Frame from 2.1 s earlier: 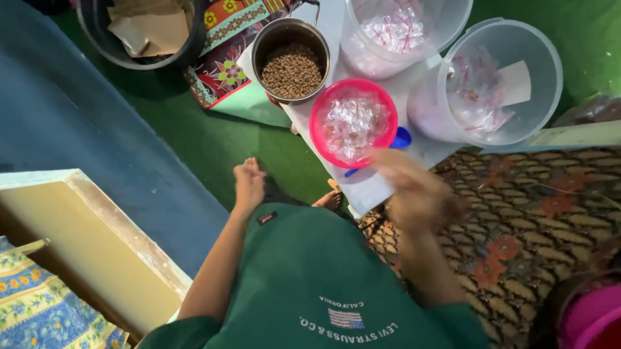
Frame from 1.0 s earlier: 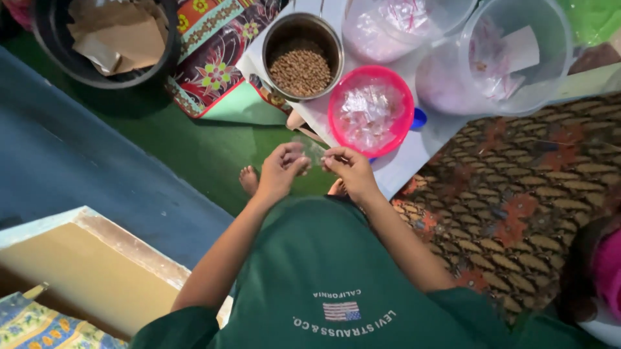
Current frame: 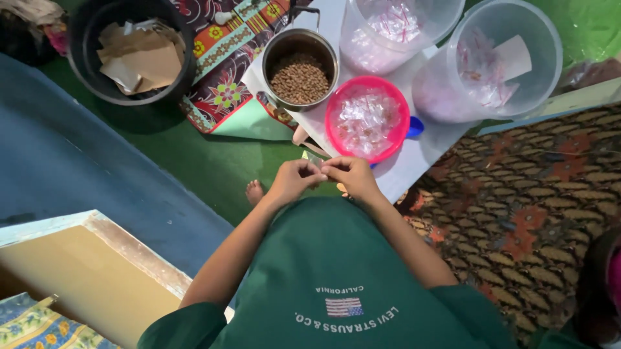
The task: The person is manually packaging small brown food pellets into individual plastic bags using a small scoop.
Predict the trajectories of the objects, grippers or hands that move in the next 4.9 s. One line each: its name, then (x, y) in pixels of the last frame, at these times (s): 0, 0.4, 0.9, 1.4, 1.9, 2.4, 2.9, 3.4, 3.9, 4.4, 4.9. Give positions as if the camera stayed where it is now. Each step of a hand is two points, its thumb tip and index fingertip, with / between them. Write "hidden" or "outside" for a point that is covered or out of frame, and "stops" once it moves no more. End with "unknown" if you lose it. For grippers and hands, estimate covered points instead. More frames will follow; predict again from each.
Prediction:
small clear plastic bag: (314, 161) (292, 164) (283, 166) (321, 137) (314, 67) hidden hidden hidden hidden hidden hidden
left hand: (324, 180)/(321, 178) (284, 167)/(279, 168) (276, 169)/(275, 161) (286, 171)/(282, 164) (264, 185)/(261, 182) (284, 179)/(281, 177) (293, 187)/(289, 181) (289, 190)/(285, 184) (282, 191)/(278, 185) (302, 186)/(298, 183) (336, 181)/(326, 152)
right hand: (323, 169)/(323, 164) (298, 169)/(300, 165) (290, 170)/(290, 163) (335, 129)/(338, 129) (323, 65)/(322, 60) (415, 44)/(424, 39) (359, 144)/(363, 131) (351, 144)/(350, 121) (357, 131)/(364, 125) (378, 129)/(375, 129) (347, 157)/(344, 166)

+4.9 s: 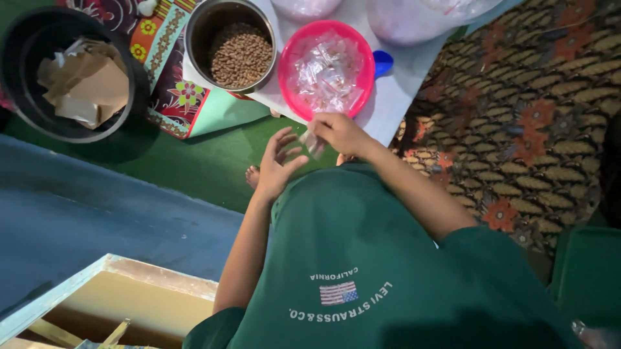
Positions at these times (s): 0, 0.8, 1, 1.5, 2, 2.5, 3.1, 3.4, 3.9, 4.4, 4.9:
small clear plastic bag: (312, 142) (272, 151) (268, 145) (283, 155) (293, 148) (280, 152) (282, 160) (282, 159) (286, 161) (288, 167) (287, 168)
left hand: (307, 157)/(288, 129) (262, 156)/(259, 155) (254, 153)/(253, 153) (282, 159)/(281, 156) (294, 157)/(290, 154) (292, 168)/(285, 165) (290, 173)/(286, 169) (288, 166)/(287, 168) (288, 164)/(285, 167) (285, 167)/(286, 169) (284, 168)/(284, 173)
right hand: (309, 129)/(308, 140) (280, 161)/(282, 143) (280, 147)/(280, 137) (282, 155)/(278, 136) (297, 152)/(301, 145) (283, 167)/(289, 161) (283, 163)/(285, 161) (285, 158)/(285, 159) (287, 159)/(288, 159) (285, 162)/(287, 164) (286, 165)/(289, 167)

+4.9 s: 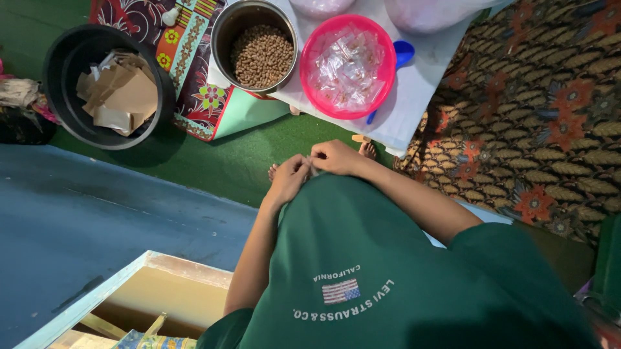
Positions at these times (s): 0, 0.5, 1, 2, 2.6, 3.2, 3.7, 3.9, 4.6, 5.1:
small clear plastic bag: (311, 165) (310, 161) (319, 155) (263, 53) outside hidden hidden hidden hidden hidden
small clear plastic bag: hidden hidden hidden hidden hidden hidden (349, 88) (311, 138) (286, 150) (330, 162)
left hand: (309, 165)/(309, 170) (307, 163)/(303, 170) (317, 158)/(312, 160) (267, 184)/(264, 183) (270, 188)/(267, 185) (317, 180)/(310, 174) (317, 165)/(311, 156) (293, 158)/(276, 135) (291, 163)/(291, 160) (331, 163)/(329, 173)
right hand: (310, 162)/(313, 164) (312, 163)/(316, 162) (323, 153)/(328, 154) (279, 38)/(275, 30) outside (353, 101)/(352, 97) (354, 85)/(358, 86) (318, 136)/(309, 120) (289, 158)/(292, 153) (330, 163)/(334, 161)

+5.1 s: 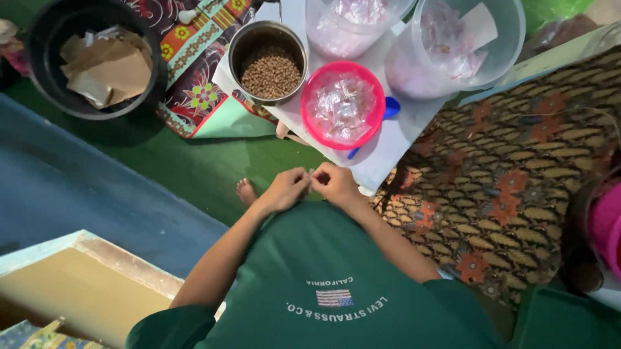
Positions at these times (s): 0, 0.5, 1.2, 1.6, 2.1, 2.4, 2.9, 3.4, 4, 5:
small clear plastic bag: (310, 177) (329, 183) (316, 134) (279, 67) (333, 36) hidden hidden hidden hidden hidden
small clear plastic bag: hidden hidden hidden hidden hidden hidden hidden (348, 118) (302, 158) (289, 160)
left hand: (311, 178)/(307, 188) (320, 188)/(315, 192) (278, 166)/(277, 172) (253, 181)/(250, 186) (251, 177)/(249, 183) (267, 177)/(263, 183) (280, 183)/(276, 186) (285, 184)/(282, 186) (294, 172)/(279, 141) (282, 169)/(275, 163)
right hand: (310, 179)/(314, 177) (332, 185)/(337, 185) (324, 129)/(323, 126) (289, 65)/(288, 57) (336, 28)/(338, 29) (385, 36)/(392, 20) (341, 136)/(342, 124) (355, 122)/(352, 119) (306, 151)/(301, 144) (295, 172)/(296, 155)

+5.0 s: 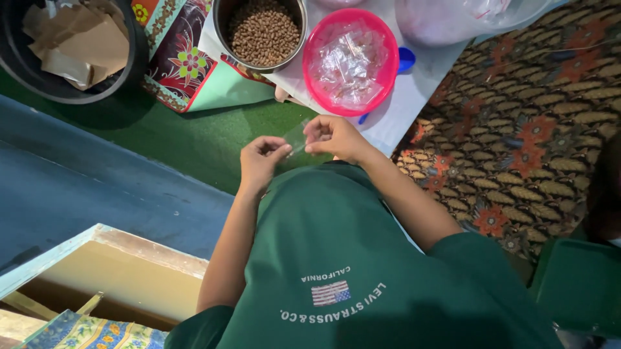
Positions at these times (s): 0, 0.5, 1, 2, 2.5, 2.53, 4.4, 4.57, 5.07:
left hand: (291, 147)/(283, 141) (295, 150)/(280, 124) (294, 152)/(292, 153) (282, 152)/(277, 149) (277, 147)/(274, 141) (276, 147)/(273, 140) outside (312, 220)/(341, 209) unknown
right hand: (305, 150)/(305, 131) (300, 141)/(301, 136) (292, 147)/(301, 137) (296, 145)/(300, 141) (301, 135)/(294, 130) (301, 136)/(295, 132) outside (344, 60)/(351, 35) (339, 86)/(342, 66)

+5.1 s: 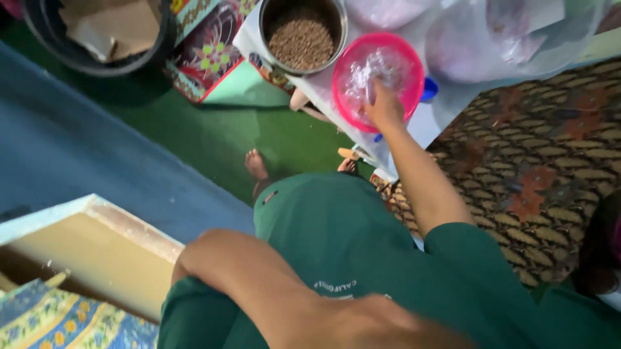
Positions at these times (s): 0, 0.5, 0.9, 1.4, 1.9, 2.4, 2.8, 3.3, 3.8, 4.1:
small clear plastic bag: hidden (374, 94) (381, 102) (337, 145) (352, 129) (343, 142) (308, 127) (324, 139) (318, 141) (319, 145)
right hand: (364, 103)/(370, 85) (376, 89)/(378, 88) (395, 91)/(393, 99) (337, 157)/(340, 136) (364, 140)/(369, 129) (345, 142)/(345, 121) (310, 144)/(320, 136) (322, 147)/(323, 144) (321, 154)/(326, 153) (328, 138)/(323, 126)

